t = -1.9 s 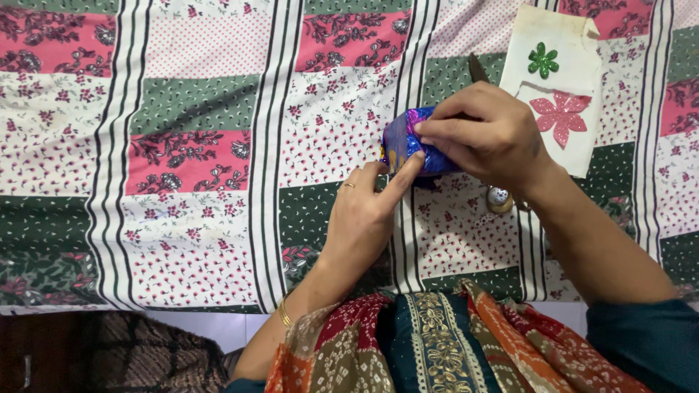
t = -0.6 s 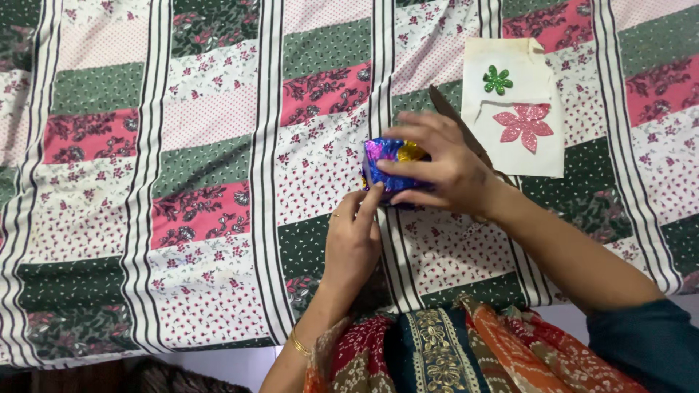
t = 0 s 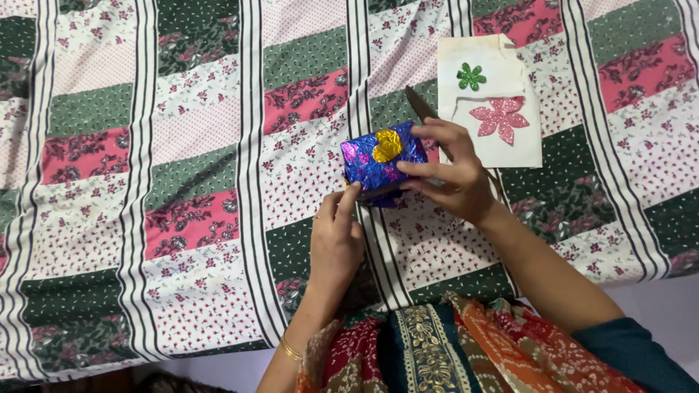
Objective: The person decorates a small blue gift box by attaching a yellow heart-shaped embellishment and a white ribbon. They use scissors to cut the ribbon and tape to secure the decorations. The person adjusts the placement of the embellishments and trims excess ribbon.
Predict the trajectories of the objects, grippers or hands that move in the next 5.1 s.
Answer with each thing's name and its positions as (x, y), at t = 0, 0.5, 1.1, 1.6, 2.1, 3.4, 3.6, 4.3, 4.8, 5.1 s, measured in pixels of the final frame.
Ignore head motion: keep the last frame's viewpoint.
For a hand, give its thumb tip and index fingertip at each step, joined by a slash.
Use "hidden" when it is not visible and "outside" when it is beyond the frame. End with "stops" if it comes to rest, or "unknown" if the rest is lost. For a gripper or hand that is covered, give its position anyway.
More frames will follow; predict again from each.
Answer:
gift box wrapped in blue foil: (382, 162) (376, 168) (358, 167) (374, 175) (383, 171) (403, 170) (403, 177) (394, 154) (350, 146) (347, 146)
left hand: (349, 222)/(355, 182) (352, 223)/(356, 182) (364, 219)/(338, 218) (366, 216)/(341, 179) (363, 215)/(343, 175) (392, 219)/(355, 166) (392, 212)/(361, 169) (363, 212)/(323, 161) (392, 193)/(384, 161) (383, 188)/(377, 155)
right hand: (407, 189)/(403, 166) (386, 205)/(370, 138) (403, 183)/(381, 161) (422, 209)/(424, 131) (425, 147)/(436, 133) (424, 226)/(424, 167) (452, 193)/(454, 167) (394, 200)/(409, 154) (463, 175)/(466, 169) (402, 155)/(413, 117)

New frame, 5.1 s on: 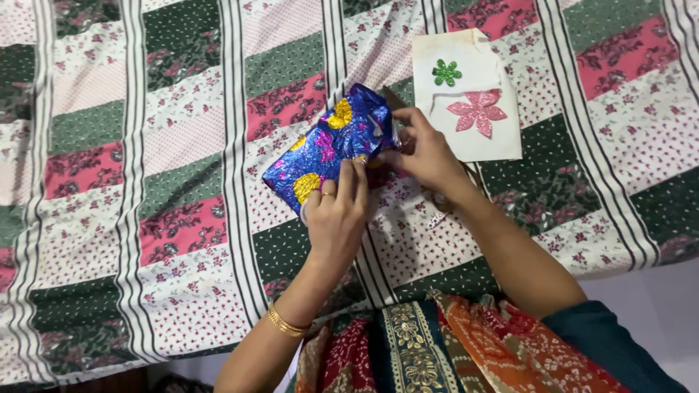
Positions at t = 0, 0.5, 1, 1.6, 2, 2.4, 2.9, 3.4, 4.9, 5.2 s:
large brass-handled scissors: (426, 144) (426, 144) (426, 144) (426, 144) (426, 144) (426, 144) (378, 162) (415, 151) (363, 209) (362, 199)
small white tape roll: (306, 213) (286, 204) (283, 207) (281, 199) (367, 241) (347, 231) (325, 221) hidden hidden hidden
left hand: (362, 189)/(353, 157) (343, 194)/(351, 165) (340, 195)/(346, 164) (331, 197)/(344, 168) (358, 215)/(360, 202) (346, 211)/(346, 198) (314, 221)/(305, 211) (365, 183)/(352, 163) (369, 181)/(373, 167) (370, 180)/(374, 167)
right hand: (384, 154)/(394, 115) (385, 156)/(399, 120) (397, 167)/(407, 115) (419, 160)/(434, 110) (456, 200)/(461, 181) (422, 204)/(419, 182) (441, 197)/(447, 171) (448, 184)/(458, 167) (427, 246)/(418, 274) (428, 243)/(420, 266)

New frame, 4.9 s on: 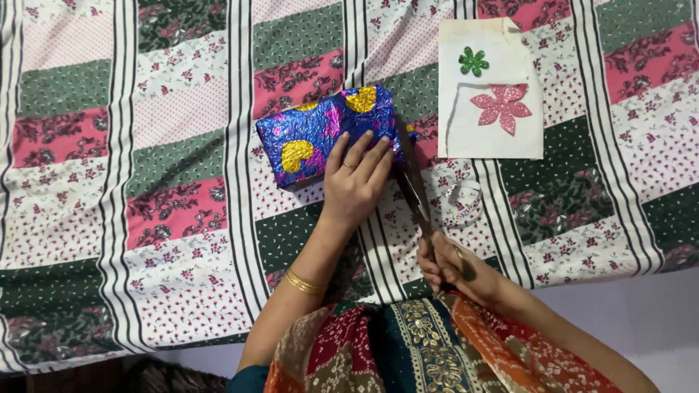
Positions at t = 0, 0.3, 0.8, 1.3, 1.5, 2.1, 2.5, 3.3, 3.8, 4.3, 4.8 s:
gift box wrapped in blue foil: (328, 133) (328, 133) (331, 131) (331, 130) (331, 129) (330, 129) (331, 129) (330, 131) (331, 132) (327, 129) (328, 118)
large brass-handled scissors: (418, 202) (414, 192) (412, 194) (412, 195) (412, 194) (398, 171) (395, 163) (397, 169) (396, 160) (401, 162) (447, 176)
left hand: (383, 164)/(388, 150) (384, 163)/(389, 149) (384, 163)/(389, 149) (383, 149)/(380, 134) (382, 152)/(379, 146) (382, 153)/(380, 148) (382, 153)/(380, 152) (382, 154)/(380, 152) (380, 155)/(381, 153) (381, 154)/(379, 153) (290, 141)/(283, 128)
right hand: (437, 233)/(424, 260) (437, 230)/(425, 252) (423, 238)/(425, 254) (425, 237)/(426, 255) (430, 233)/(427, 256) (417, 211)/(418, 231) (420, 201)/(415, 226) (414, 202)/(410, 228) (415, 191)/(408, 217) (414, 202)/(414, 221) (451, 224)/(460, 220)

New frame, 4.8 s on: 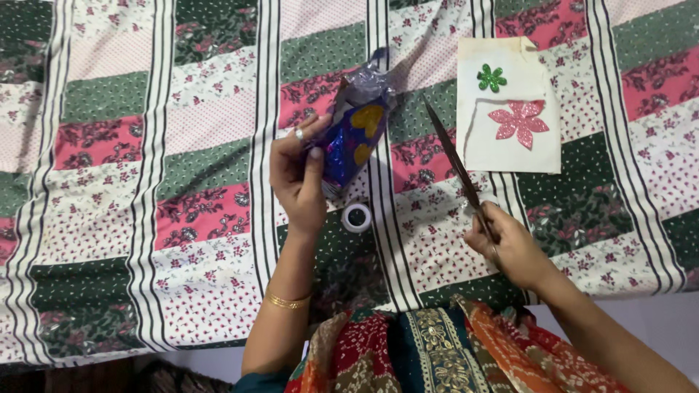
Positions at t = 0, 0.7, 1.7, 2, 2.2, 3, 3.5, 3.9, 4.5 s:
gift box wrapped in blue foil: (349, 129) (322, 142) (314, 151) (316, 151) (316, 153) (319, 156) (319, 158) (310, 154) (338, 141)
large brass-handled scissors: (466, 183) (433, 142) (449, 127) (447, 135) (446, 136) (430, 134) (431, 125) (439, 109) (416, 141)
left hand: (317, 147)/(311, 135) (323, 128)/(286, 87) (310, 117)/(300, 76) (315, 114)/(304, 73) (315, 116)/(306, 74) (322, 121)/(309, 73) (322, 123)/(308, 72) (253, 104)/(263, 58) (318, 181)/(305, 107)
right hand: (466, 235)/(474, 232) (442, 196)/(479, 178) (481, 184)/(517, 162) (471, 187)/(513, 169) (474, 183)/(519, 176) (459, 184)/(503, 164) (466, 166)/(504, 157) (460, 156)/(488, 161) (381, 186)/(379, 125)

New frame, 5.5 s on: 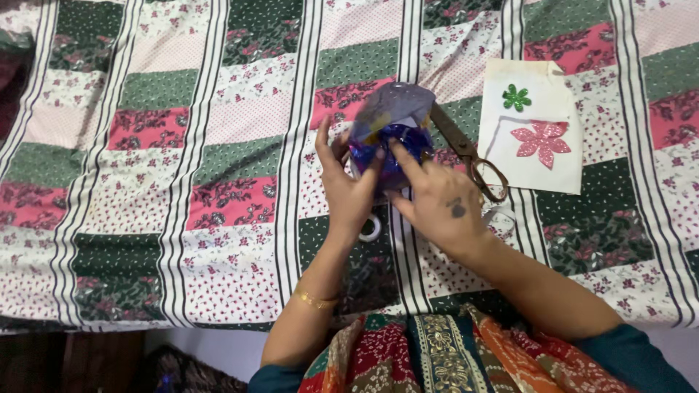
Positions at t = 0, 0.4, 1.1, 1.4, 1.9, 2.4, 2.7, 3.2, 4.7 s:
gift box wrapped in blue foil: (391, 139) (388, 148) (383, 152) (389, 148) stops
small white tape roll: (369, 228) (369, 228) (369, 228) (369, 228) (362, 222) (395, 229) (412, 227) (438, 233) (429, 240)
left hand: (380, 157)/(328, 120) (351, 155)/(336, 120) (355, 149)/(335, 116) (361, 207)/(309, 151) (351, 236)/(329, 209) (405, 247)/(400, 213) (414, 239)/(412, 214) (435, 250)/(429, 222) (424, 230)/(440, 206)
right hand: (391, 200)/(395, 141) (394, 194)/(391, 130) (399, 205)/(399, 153) (399, 224)/(397, 208) (372, 225)/(373, 206) (401, 233)/(400, 215) (433, 224)/(423, 211) (432, 226)/(436, 219) (471, 199)/(482, 190)

